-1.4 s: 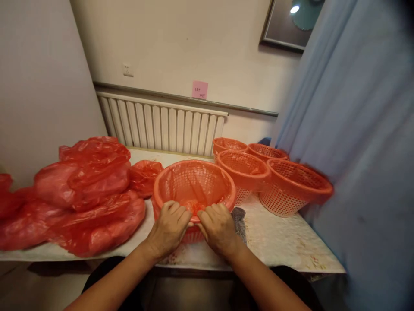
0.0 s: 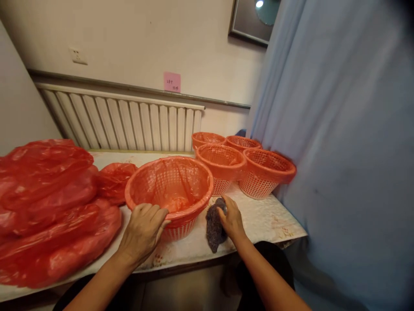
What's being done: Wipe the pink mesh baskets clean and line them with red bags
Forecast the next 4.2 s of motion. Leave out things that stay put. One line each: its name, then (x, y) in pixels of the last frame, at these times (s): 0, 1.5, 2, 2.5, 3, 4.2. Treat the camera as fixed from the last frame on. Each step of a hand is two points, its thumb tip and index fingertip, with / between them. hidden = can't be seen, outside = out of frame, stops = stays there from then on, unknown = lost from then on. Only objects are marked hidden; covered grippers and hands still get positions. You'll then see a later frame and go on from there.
pink mesh basket lined with a red bag: (170, 194) (164, 196) (228, 195) (274, 206) (269, 203) (267, 202)
dark gray cleaning cloth: (215, 225) (205, 224) stops
left hand: (168, 218)/(168, 216) (110, 235)/(104, 216) (154, 232)/(153, 228) (156, 234)/(155, 231) stops
right hand: (220, 209)/(221, 196) (206, 208)/(197, 207) (282, 212)/(281, 210) (313, 226)/(312, 219) (300, 222)/(299, 218) (299, 228)/(303, 215)

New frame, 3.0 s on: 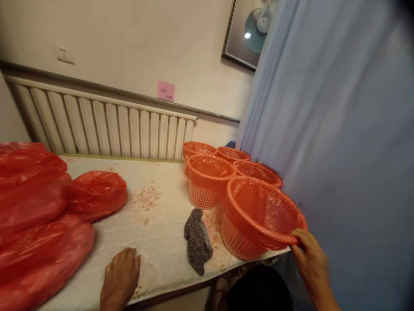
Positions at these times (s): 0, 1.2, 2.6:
left hand: (137, 257)/(136, 252) (137, 257)/(136, 252) (134, 259)/(129, 226)
right hand: (291, 239)/(290, 234) (290, 245)/(293, 231) (174, 242)/(176, 214)

